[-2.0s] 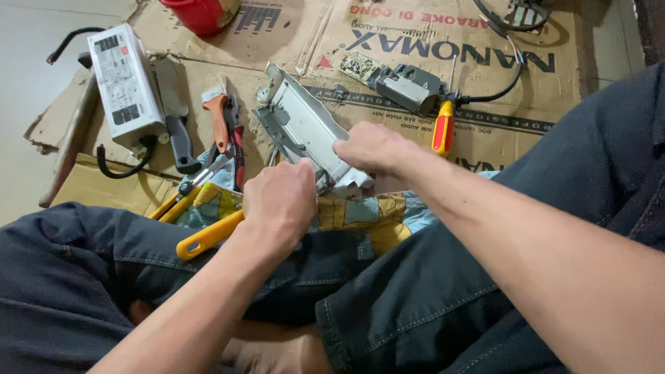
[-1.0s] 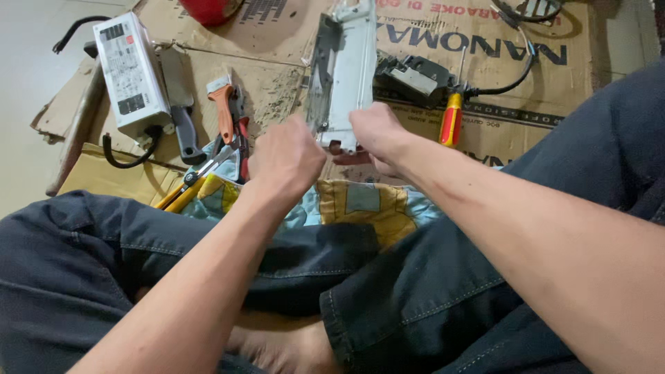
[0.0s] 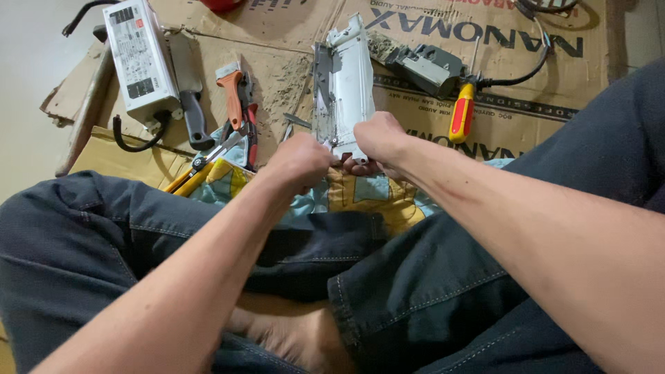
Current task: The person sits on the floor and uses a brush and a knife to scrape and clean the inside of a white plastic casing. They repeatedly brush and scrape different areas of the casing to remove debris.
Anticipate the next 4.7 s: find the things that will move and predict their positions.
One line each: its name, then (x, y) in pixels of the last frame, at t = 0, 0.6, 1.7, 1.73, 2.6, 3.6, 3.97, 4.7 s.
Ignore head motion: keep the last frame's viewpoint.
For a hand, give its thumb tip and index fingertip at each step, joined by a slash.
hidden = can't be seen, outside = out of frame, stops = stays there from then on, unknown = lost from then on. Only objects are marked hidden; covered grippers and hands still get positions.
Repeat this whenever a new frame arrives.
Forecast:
yellow-handled knife: (296, 175) (296, 171) (296, 181) (294, 184) (296, 171) (268, 157) (214, 155) (240, 130)
left hand: (329, 168)/(325, 176) (319, 161)/(314, 164) (320, 156)/(326, 171) (324, 155)/(324, 170) (328, 165)/(321, 170) (314, 113)/(311, 124) (208, 144)/(195, 137) (220, 104)/(196, 99)
right hand: (358, 141)/(356, 140) (357, 142)/(356, 141) (359, 135)/(360, 137) (359, 136)/(360, 137) (357, 142)/(359, 143) (356, 137)/(362, 139) (363, 127)/(371, 130) (379, 126)/(378, 134)

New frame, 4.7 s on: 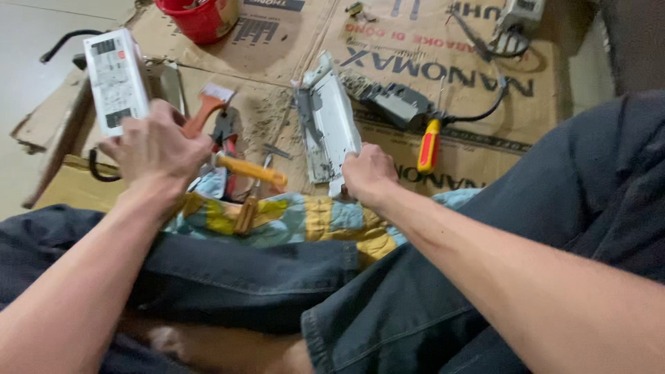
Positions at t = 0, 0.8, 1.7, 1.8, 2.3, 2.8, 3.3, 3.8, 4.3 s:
yellow-handled knife: (216, 159) (263, 166) stops
orange-handled paintbrush: (199, 117) (304, 123) (298, 117) (304, 125) (297, 117) (310, 128) (292, 117) (287, 107) (218, 124)
left hand: (197, 133)/(172, 129) (263, 89)/(268, 103) (300, 94)/(292, 110) (316, 113)/(302, 119) (306, 91)/(301, 102) (317, 123)/(319, 136) (303, 108)/(312, 110) (289, 88)/(294, 105) (253, 125)/(213, 107)
right hand: (353, 157)/(353, 163) (371, 120)/(375, 152) (354, 117)/(363, 159) (356, 119)/(361, 160) (352, 121)/(357, 163) (351, 132)/(357, 158) (358, 148)/(359, 153) (361, 159)/(365, 153) (357, 159)/(365, 153)

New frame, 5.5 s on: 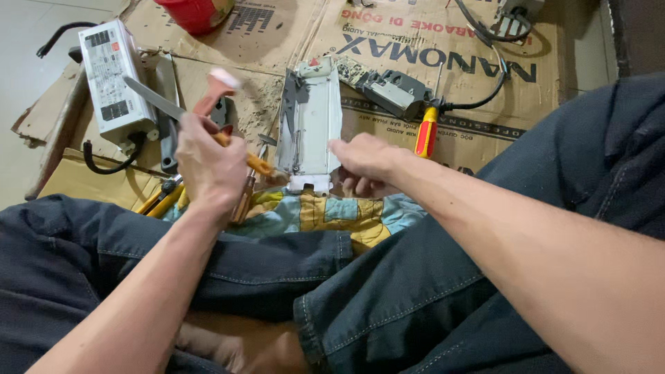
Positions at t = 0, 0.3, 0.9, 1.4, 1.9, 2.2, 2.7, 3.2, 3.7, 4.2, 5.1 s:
white open casing: (311, 125) (309, 127) (316, 129) (337, 131) (359, 122) (375, 118) (366, 122) stops
yellow-handled knife: (203, 129) (192, 122) (233, 155) (236, 139) (241, 170) (251, 172) (247, 184) (243, 189) (243, 188) (242, 183) (241, 190)
orange-handled paintbrush: (208, 102) (267, 121) stops
left hand: (227, 145)/(216, 132) (211, 141)/(201, 127) (263, 159)/(250, 156) (251, 134)/(252, 147) (262, 139)/(264, 160) (277, 165)/(277, 162) (290, 160)/(277, 178) (287, 172)/(274, 187) (287, 170)/(275, 184) (288, 162)/(276, 179) (288, 165)/(276, 185)
right hand: (341, 154)/(340, 177) (331, 159)/(332, 172) (334, 137)/(343, 130) (338, 148)/(339, 155) (344, 138)/(372, 141) (376, 132)/(394, 132) (383, 131)/(389, 126) stops

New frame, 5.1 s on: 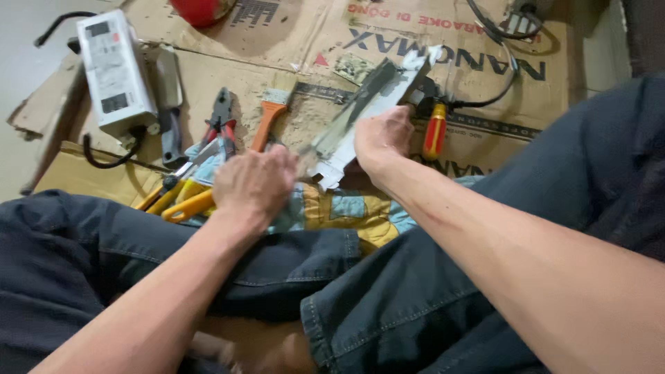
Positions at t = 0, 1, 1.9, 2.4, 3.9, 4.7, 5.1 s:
left hand: (289, 160)/(277, 180) (298, 164)/(299, 171) (289, 165)/(300, 168) (296, 166)/(298, 173) (293, 160)/(293, 173) (291, 162)/(291, 176) (293, 173)/(293, 183)

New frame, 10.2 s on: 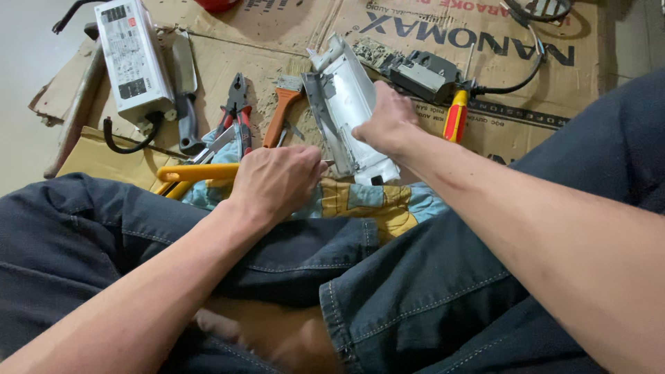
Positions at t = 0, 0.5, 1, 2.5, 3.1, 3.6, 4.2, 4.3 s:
yellow-handled knife: (247, 170) (253, 170) (255, 172) (253, 172) (251, 171) (254, 171) (257, 163) (267, 162)
left hand: (315, 166)/(305, 174) (318, 170)/(312, 173) (314, 171)/(308, 179) (313, 174)/(307, 175) (312, 167)/(305, 174) (316, 171)/(309, 180) (333, 158)/(307, 175) (332, 164)/(315, 171)
right hand: (349, 142)/(370, 105) (351, 127)/(374, 89) (357, 124)/(370, 93) (363, 125)/(376, 90) (365, 124)/(374, 89) (364, 126)/(374, 92) (366, 124)/(372, 97) (370, 125)/(373, 98)

